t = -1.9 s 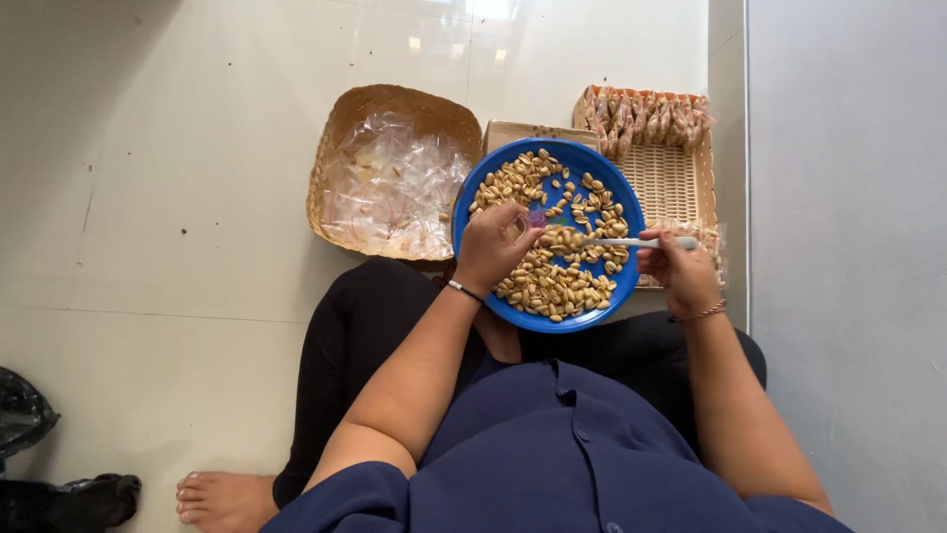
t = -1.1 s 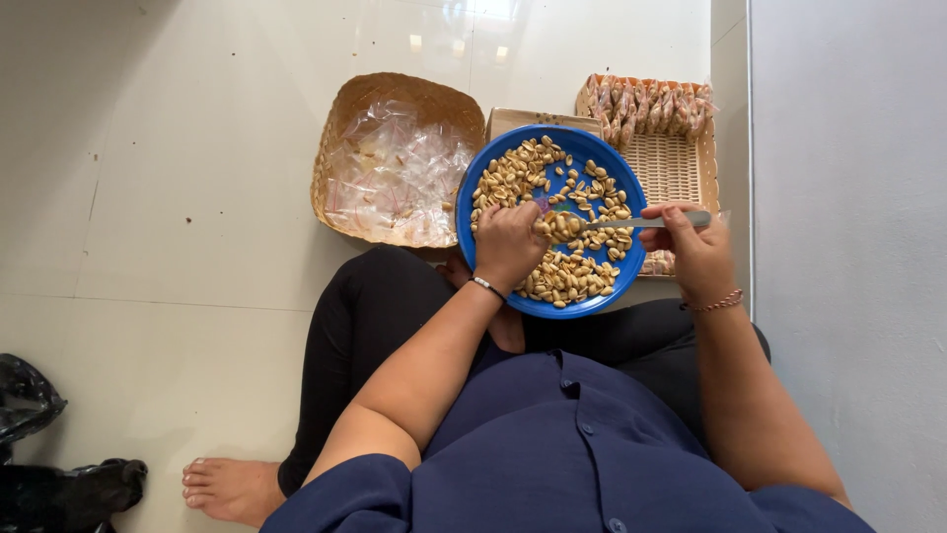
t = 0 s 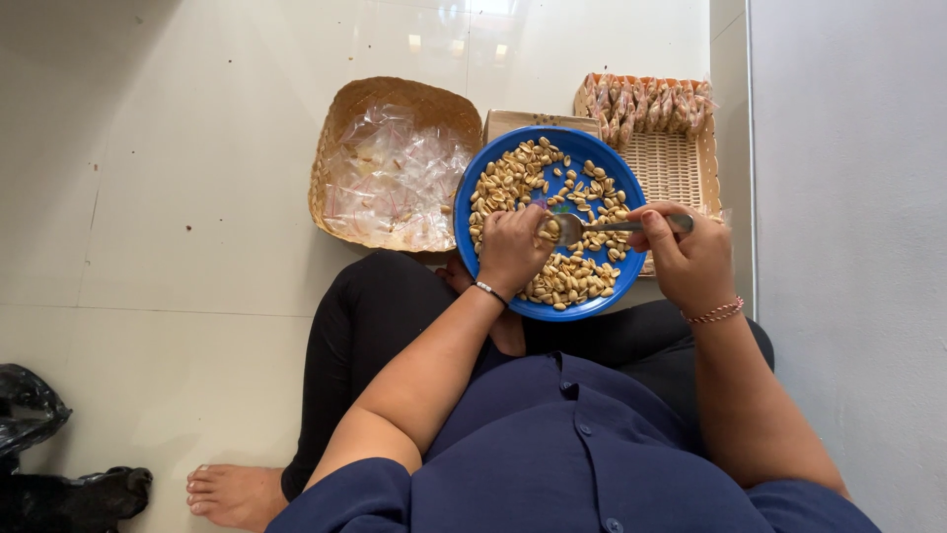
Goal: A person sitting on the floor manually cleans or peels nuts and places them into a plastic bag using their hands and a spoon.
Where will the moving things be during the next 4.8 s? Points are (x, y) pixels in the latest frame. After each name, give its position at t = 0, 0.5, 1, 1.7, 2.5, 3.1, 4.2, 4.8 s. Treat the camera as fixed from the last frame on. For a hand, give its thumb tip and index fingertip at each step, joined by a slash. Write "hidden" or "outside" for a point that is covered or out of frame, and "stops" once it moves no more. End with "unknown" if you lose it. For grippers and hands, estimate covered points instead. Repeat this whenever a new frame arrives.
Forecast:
metal spoon: (614, 227) (661, 224) (598, 252) (647, 226) (624, 235) (611, 237) (616, 262) (630, 263)
small clear plastic bag: (542, 230) (534, 228) (534, 224) (550, 230) (544, 241) (547, 239) (543, 236) (600, 267)
left hand: (544, 238)/(542, 225) (564, 232)/(546, 230) (555, 223)/(536, 223) (555, 241)/(546, 232) (553, 251)/(548, 230) (561, 243)/(553, 229) (559, 232)/(557, 224) (620, 247)/(645, 241)
right hand: (651, 210)/(633, 217) (697, 205)/(677, 215) (628, 236)/(613, 240) (698, 207)/(680, 212) (660, 229)/(644, 227) (646, 234)/(630, 230) (664, 259)/(657, 253) (588, 279)/(586, 251)

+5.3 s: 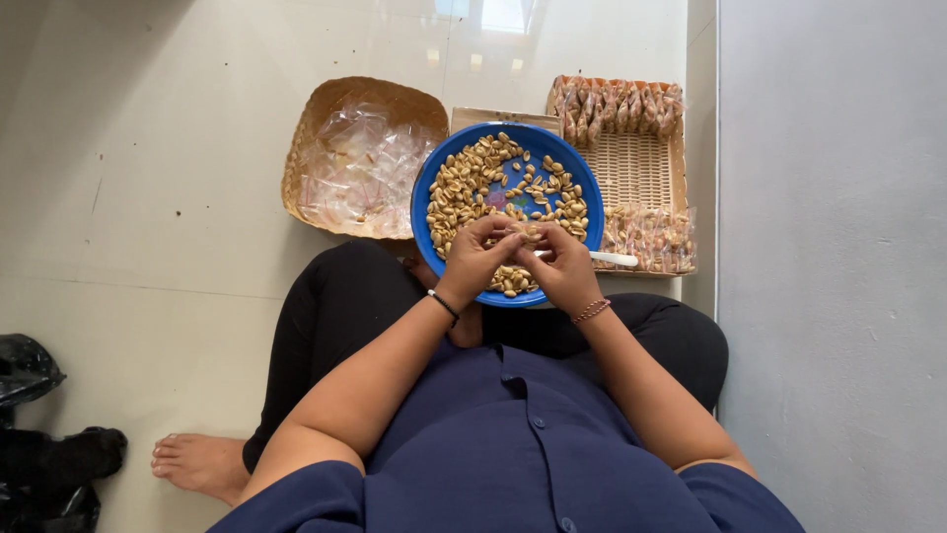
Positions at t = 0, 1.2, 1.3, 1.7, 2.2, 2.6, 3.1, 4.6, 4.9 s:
small clear plastic bag: (519, 238) (516, 239) (518, 230) (511, 238) (520, 244) (535, 252) (659, 178) hidden hidden
left hand: (523, 236)/(521, 225) (513, 228)/(513, 226) (508, 224)/(509, 221) (509, 226)/(508, 233) (523, 239)/(523, 232) (531, 259)/(539, 244) (463, 208)/(457, 191) (364, 181)/(353, 159) (359, 165)/(334, 150)
right hand: (511, 249)/(524, 234) (532, 228)/(528, 223) (528, 230)/(528, 211) (512, 248)/(514, 238) (520, 253)/(526, 243) (526, 258)/(537, 236) (665, 181)/(680, 183) (629, 197)/(634, 195) (666, 185)/(667, 179)

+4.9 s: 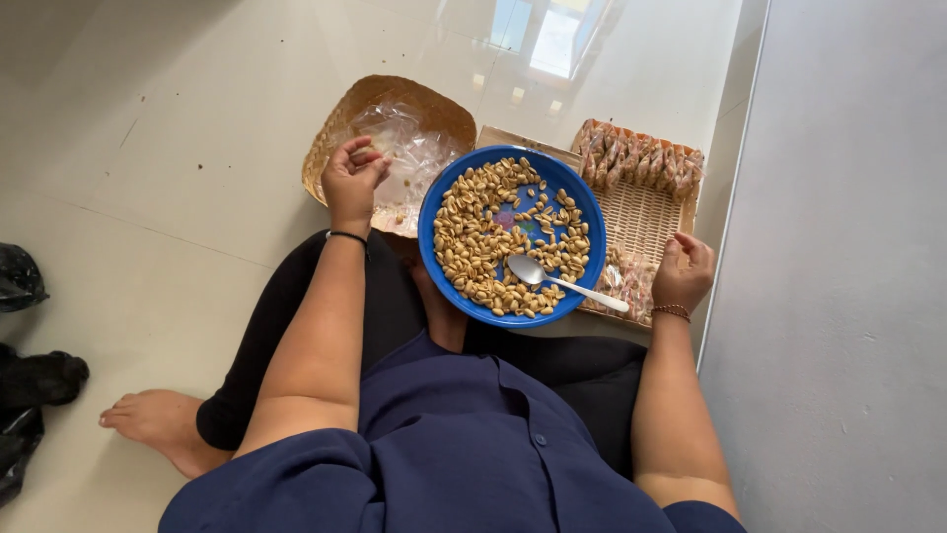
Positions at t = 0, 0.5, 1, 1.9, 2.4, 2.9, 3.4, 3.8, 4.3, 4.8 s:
small clear plastic bag: (376, 157) (409, 154) (433, 166) (539, 236) (546, 249) (546, 258) (532, 269) (523, 268) (479, 222) (481, 221)
left hand: (386, 157)/(366, 137) (406, 142)/(388, 124) (430, 144)/(413, 123) (543, 228)/(524, 222) (543, 250)/(536, 257) (546, 255)/(531, 262) (543, 277)/(550, 267) (529, 282)/(545, 271) (503, 221)/(489, 218) (502, 218)/(488, 219)
right hand: (673, 242)/(676, 236) (666, 251)/(664, 248) (662, 262)/(660, 259) (548, 241)/(549, 241) (561, 248)/(559, 246) (549, 267)/(546, 264) (542, 274)/(529, 270) (528, 279)/(522, 276) (595, 309)/(617, 281) (603, 266)/(592, 267)

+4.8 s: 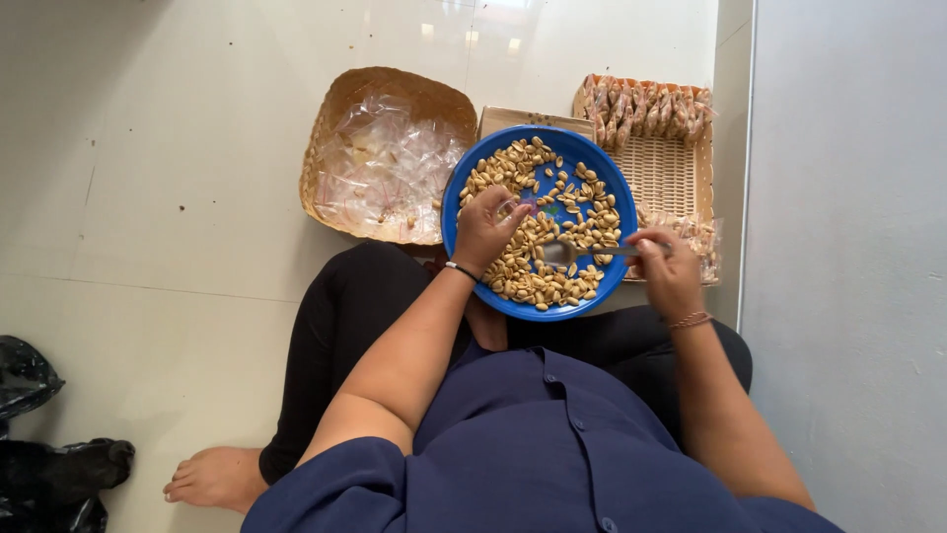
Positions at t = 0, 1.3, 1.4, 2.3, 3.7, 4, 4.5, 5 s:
metal spoon: (601, 252) (588, 228) (579, 229) (618, 236) (573, 226) (582, 225) (575, 231) (637, 257)
small clear plastic bag: (506, 213) (533, 227) (532, 226) (516, 216) (533, 229) (533, 229) (528, 228) (532, 222)
left hand: (528, 206)/(513, 210) (535, 222)/(537, 216) (534, 222)/(539, 218) (537, 215)/(526, 215) (538, 235)/(537, 221) (537, 233)/(538, 221) (535, 226)/(535, 224) (536, 230)/(526, 228)
right hand: (642, 238)/(629, 239) (613, 219)/(613, 222) (597, 226)/(599, 224) (656, 224)/(641, 232) (596, 217)/(590, 220) (608, 218)/(602, 219) (604, 225)/(594, 228) (671, 234)/(660, 251)

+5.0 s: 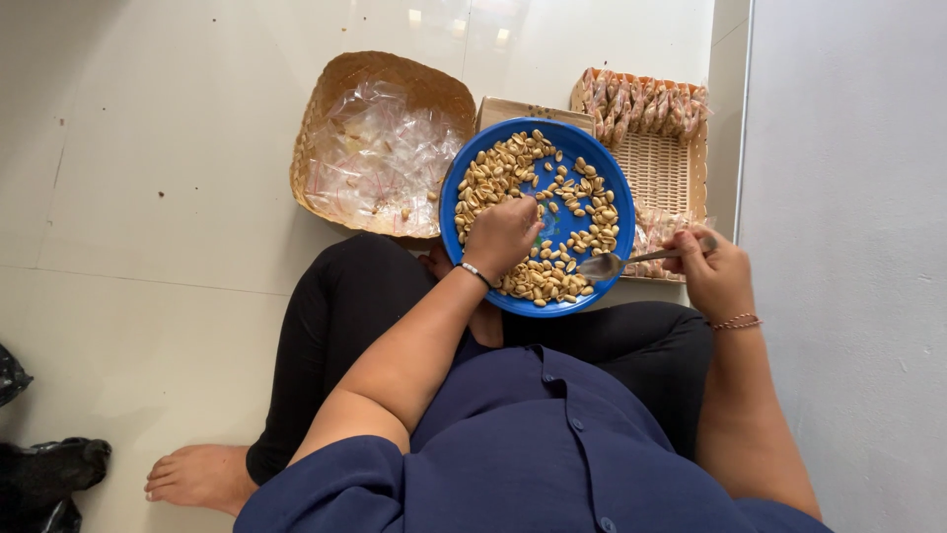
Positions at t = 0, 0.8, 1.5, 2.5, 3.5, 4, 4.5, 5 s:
metal spoon: (647, 256) (627, 254) (647, 241) (631, 269) (605, 265) stops
small clear plastic bag: (536, 218) (533, 217) (547, 232) (543, 223) (558, 244) (583, 249) (602, 240) (599, 247)
left hand: (539, 225)/(529, 223) (533, 227)/(534, 222) (559, 245)/(553, 228) (558, 235)/(562, 210) (539, 216)/(586, 210) (600, 256)/(610, 210) (607, 250)/(610, 227) (609, 258)/(614, 232)
right hand: (677, 233)/(665, 250) (670, 241)/(647, 248) (701, 222)/(677, 233) (679, 260)/(658, 264) (641, 269)/(646, 253) (595, 251)/(592, 251) (620, 253)/(626, 238) (612, 255)/(607, 247)

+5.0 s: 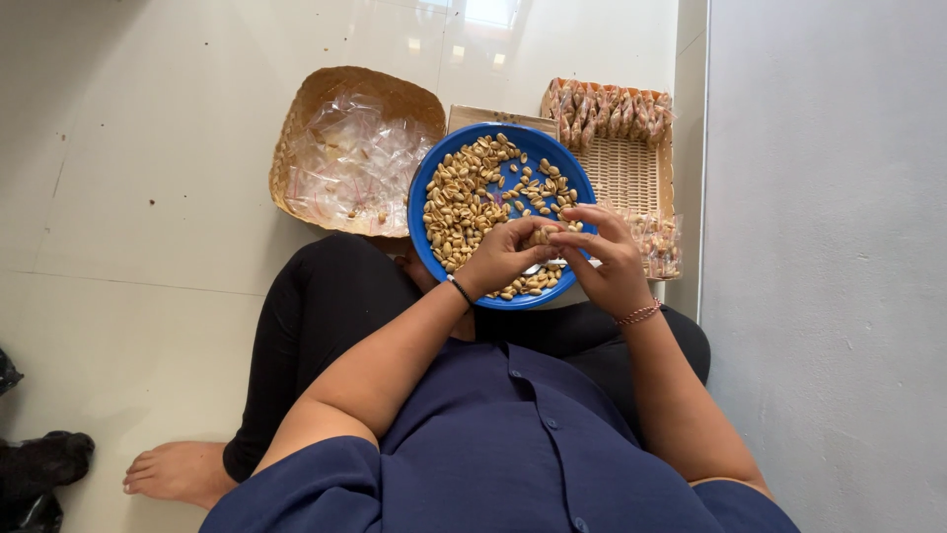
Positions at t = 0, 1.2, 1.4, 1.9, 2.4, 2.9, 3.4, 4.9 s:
small clear plastic bag: (549, 237) (566, 240) (647, 193) hidden hidden hidden hidden hidden
small clear plastic bag: hidden hidden hidden hidden hidden hidden (357, 147) (495, 253)
left hand: (560, 249)/(565, 223) (530, 266)/(535, 218) (468, 237)/(465, 210) (436, 237)/(431, 229) (402, 215)/(401, 215) (370, 152)/(347, 139) (359, 140)/(357, 138) (515, 260)/(506, 254)
right hand: (559, 244)/(552, 235) (575, 242)/(585, 248) (660, 199)/(667, 206) (596, 214)/(604, 220) (587, 212)/(593, 215) (596, 207)/(601, 199) (636, 196)/(639, 191) (527, 261)/(521, 239)

